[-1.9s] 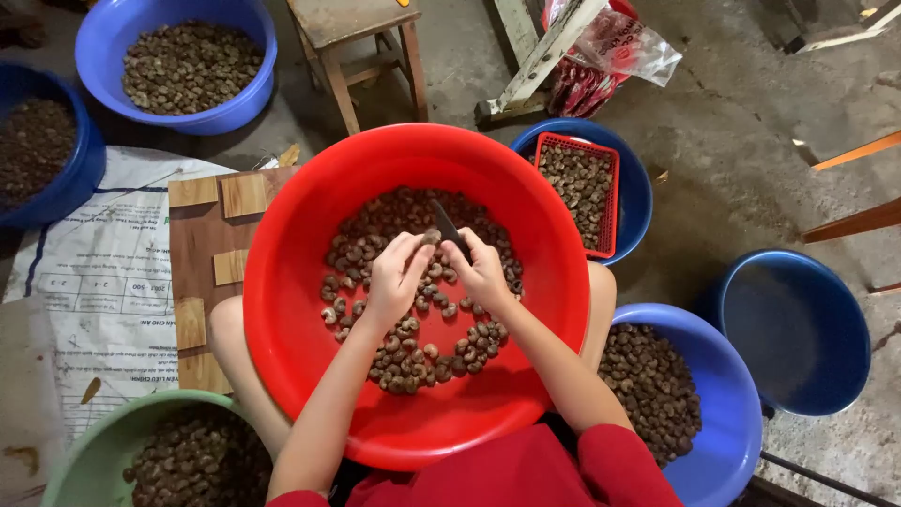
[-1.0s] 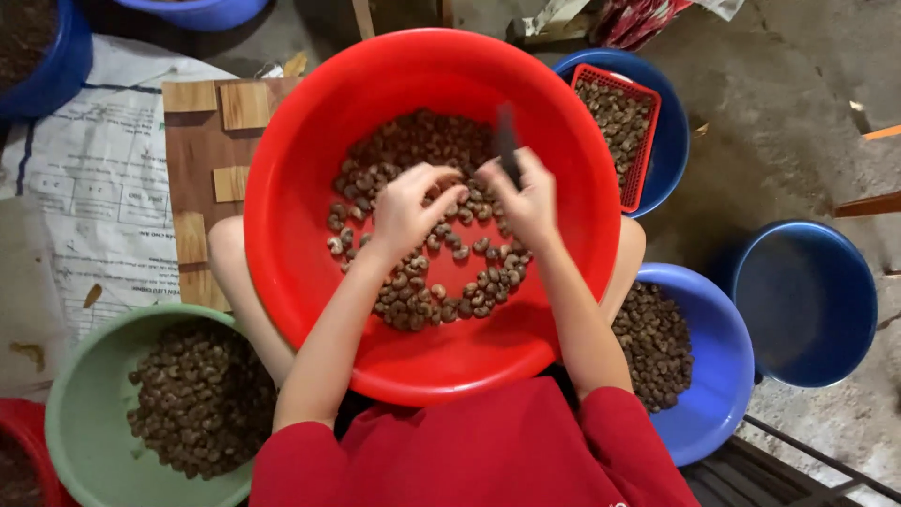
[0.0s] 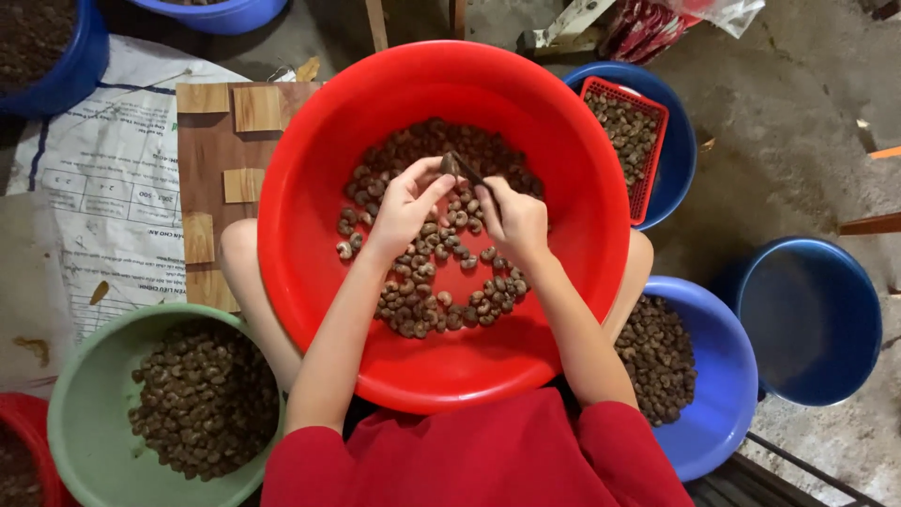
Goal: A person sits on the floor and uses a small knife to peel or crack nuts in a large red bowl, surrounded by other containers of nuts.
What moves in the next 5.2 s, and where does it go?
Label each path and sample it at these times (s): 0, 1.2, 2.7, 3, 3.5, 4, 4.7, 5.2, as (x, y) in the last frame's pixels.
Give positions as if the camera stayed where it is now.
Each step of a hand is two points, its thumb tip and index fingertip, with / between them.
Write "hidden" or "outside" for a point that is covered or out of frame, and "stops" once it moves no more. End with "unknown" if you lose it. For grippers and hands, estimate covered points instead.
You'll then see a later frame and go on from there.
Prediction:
small dark knife: (472, 175) (481, 176) (465, 188) (486, 176) (485, 174) (477, 167) (681, 133) (552, 145)
brown cashew nut: (449, 165) (454, 182) (445, 182) (465, 204) (460, 188) (469, 196) hidden hidden
left hand: (449, 178)/(456, 162) (450, 196)/(461, 192) (445, 195)/(444, 174) (460, 214)/(467, 194) (461, 202)/(469, 189) (466, 207)/(465, 201) (411, 200)/(383, 176) (445, 186)/(451, 164)
right hand: (479, 190)/(484, 189) (489, 183)/(501, 192) (475, 204)/(480, 201) (480, 203)/(479, 184) (485, 195)/(478, 195) (486, 187)/(489, 187) (646, 132)/(657, 131) (536, 157)/(540, 165)

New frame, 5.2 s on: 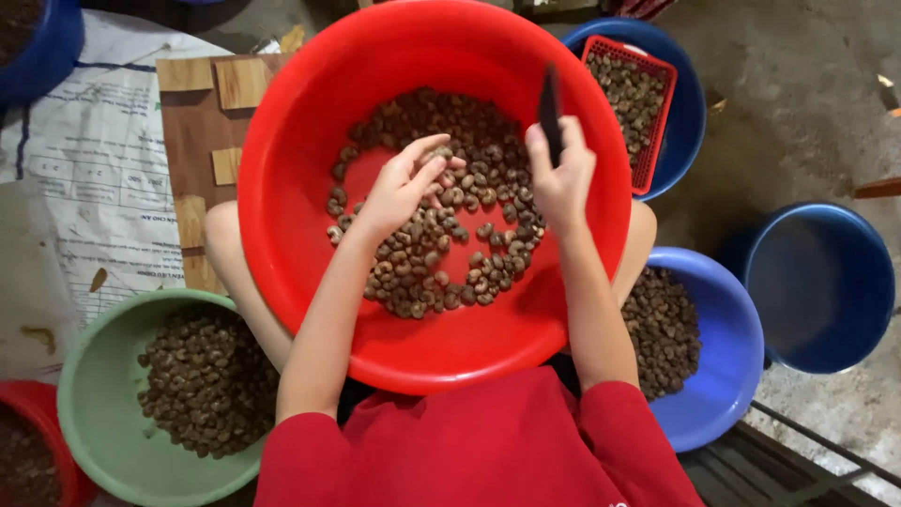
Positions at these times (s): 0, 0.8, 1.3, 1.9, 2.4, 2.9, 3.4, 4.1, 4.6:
small dark knife: (550, 115) (466, 161) (492, 138) (497, 142) (467, 163) (487, 128) (574, 82) (588, 34) (584, 51)
large red plastic basin: (434, 194) (434, 194) (434, 194) (434, 194) (434, 194) (434, 194) (434, 194) (435, 228) (430, 235)
brown cashew nut: (441, 155) (441, 152) (459, 176) (469, 156) (448, 159) (469, 170) hidden hidden hidden
left hand: (437, 162)/(444, 138) (436, 163)/(446, 166) (455, 191)/(455, 174) (467, 177)/(473, 157) (455, 173)/(456, 164) (465, 183)/(461, 173) (445, 173)/(442, 162) (479, 207)/(483, 204) (521, 206)/(519, 185)
right hand: (533, 128)/(538, 137) (475, 176)/(471, 167) (495, 158)/(491, 166) (471, 166)/(475, 156) (469, 173)/(471, 172) (473, 158)/(470, 151) (551, 91)/(553, 104) (579, 61)/(589, 64) (577, 77)/(587, 84)

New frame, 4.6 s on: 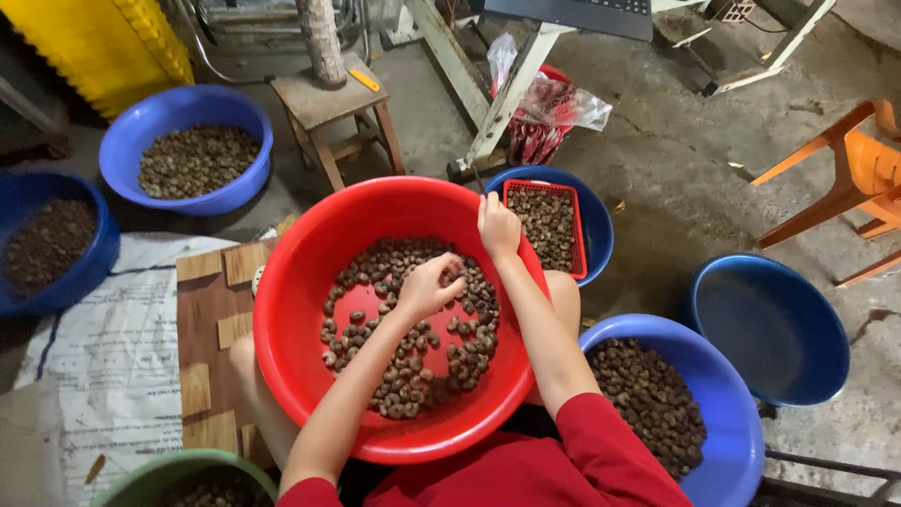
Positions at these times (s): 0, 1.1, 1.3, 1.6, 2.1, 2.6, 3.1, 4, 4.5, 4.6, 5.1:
small dark knife: (479, 183) (478, 191) (480, 189) (479, 190) (419, 226) (406, 235) (406, 251) (404, 240) (397, 242) (393, 247) (406, 248)
large red plastic basin: (398, 318) (407, 327) (407, 325) (401, 322) (364, 281) stops
brown cashew nut: hidden hidden hidden hidden (402, 246) (394, 247) (381, 245) (391, 259) (376, 242) stops
left hand: (464, 285)/(459, 271) (440, 287)/(441, 280) (440, 293)/(442, 283) (444, 298)/(439, 283) (402, 254)/(396, 233) (393, 249)/(399, 243) (381, 251)/(383, 246) (393, 264)/(390, 249) (383, 250)/(379, 236) (377, 253)/(371, 240) (373, 251)/(365, 237)
right hand: (480, 198)/(489, 201) (481, 210)/(490, 214) (483, 208)/(492, 211) (479, 208)/(489, 213) (409, 245)/(409, 236) (392, 254)/(392, 234) (411, 251)/(414, 252) (394, 260)/(399, 257) (407, 253)/(407, 251) (408, 254)/(411, 255) (416, 253)/(425, 256)

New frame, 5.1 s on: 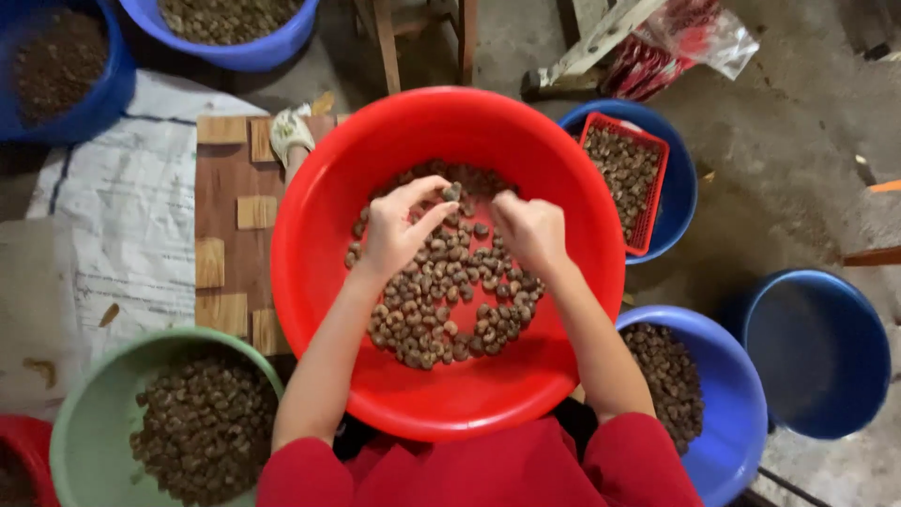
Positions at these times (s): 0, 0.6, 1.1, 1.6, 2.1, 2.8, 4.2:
small dark knife: (483, 196) (509, 164) (621, 147) (540, 152) (480, 181) (467, 195) (480, 192)
brown cashew nut: hidden hidden hidden hidden (467, 201) (448, 189) (450, 201)
left hand: (453, 206)/(448, 186) (481, 212)/(475, 190) (487, 243)/(501, 226) (486, 229)/(488, 221) (463, 212)/(466, 196) (445, 196)/(454, 196) (445, 209)/(448, 196)
right hand: (494, 206)/(502, 212) (486, 193)/(494, 192) (592, 145)/(609, 143) (525, 166)/(529, 166) (476, 199)/(476, 193) (482, 204)/(482, 201) (489, 200)/(493, 204)

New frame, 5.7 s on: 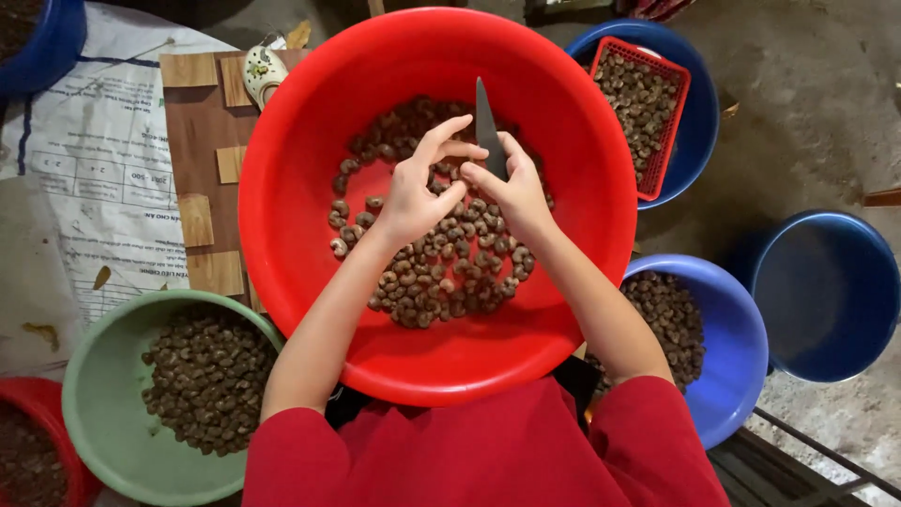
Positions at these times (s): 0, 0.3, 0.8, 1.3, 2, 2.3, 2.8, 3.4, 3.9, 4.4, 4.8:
small dark knife: (487, 132) (498, 130) (463, 132) (477, 127) (606, 86) (649, 71) (536, 92) (501, 116) (485, 129) (485, 137) (473, 133)
brown cashew nut: (469, 163) (474, 152) (440, 141) (452, 148) hidden hidden hidden hidden hidden hidden hidden
dark brown cashew nut: hidden hidden hidden hidden hidden hidden (499, 158) (479, 151) (438, 127) (443, 137) (447, 143)
left hand: (462, 180)/(467, 120) (480, 179)/(477, 146) (442, 157)/(451, 160) (459, 163)/(457, 147) (497, 189)/(481, 166) (514, 247)/(527, 232) (493, 174)/(500, 144) (490, 165)/(486, 135) (442, 146)/(448, 147) (437, 143)/(446, 175) (444, 156)/(438, 169)
right hand: (462, 164)/(470, 149) (475, 159)/(487, 153) (480, 154)/(483, 146) (498, 146)/(501, 139) (571, 96)/(587, 87) (614, 61)/(642, 56) (529, 113)/(522, 122) (488, 144)/(478, 139) (504, 146)/(514, 160) (501, 148)/(508, 151) (495, 145)/(505, 157)

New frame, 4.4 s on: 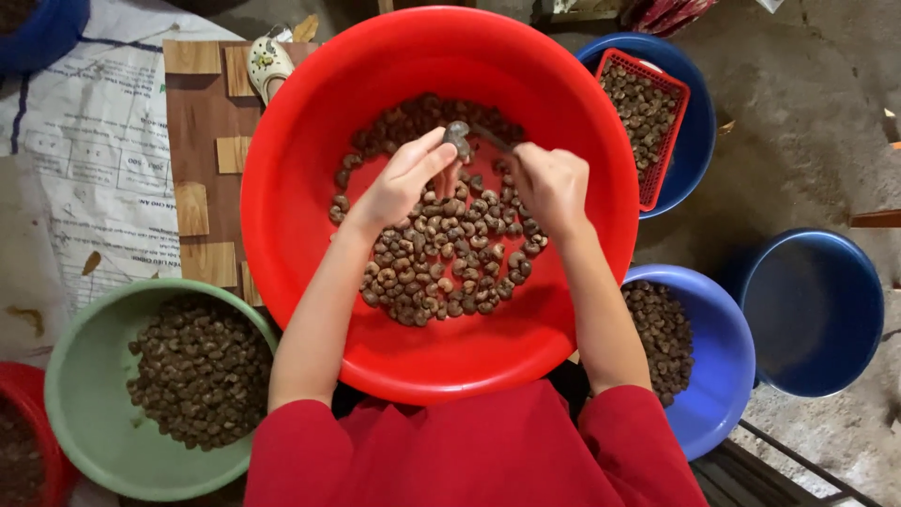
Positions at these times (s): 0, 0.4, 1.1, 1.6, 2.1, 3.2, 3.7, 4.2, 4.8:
small dark knife: (494, 141) (483, 136) (503, 137) (473, 157) (505, 138) (522, 99) (708, 87) (674, 87) (637, 86)
large red plastic basin: (439, 204) (439, 204) (439, 204) (439, 204) (439, 204) (439, 204) (439, 204) (447, 191) (452, 183)
dark brown cashew nut: (456, 138) (459, 145) (471, 154) (450, 136) (470, 161) (474, 140) hidden hidden hidden
left hand: (450, 144)/(456, 176) (456, 157)/(449, 169) (471, 169)/(477, 146) (450, 148)/(448, 126) (464, 172)/(466, 150) (471, 160)/(467, 141) (436, 222)/(422, 199) (502, 304)/(496, 284) (477, 136)/(484, 141)
right hand: (509, 153)/(516, 156) (504, 149)/(514, 162) (477, 158)/(479, 158) (488, 167)/(496, 171) (497, 152)/(500, 176) (504, 130)/(507, 128) (678, 71)/(728, 63) unknown

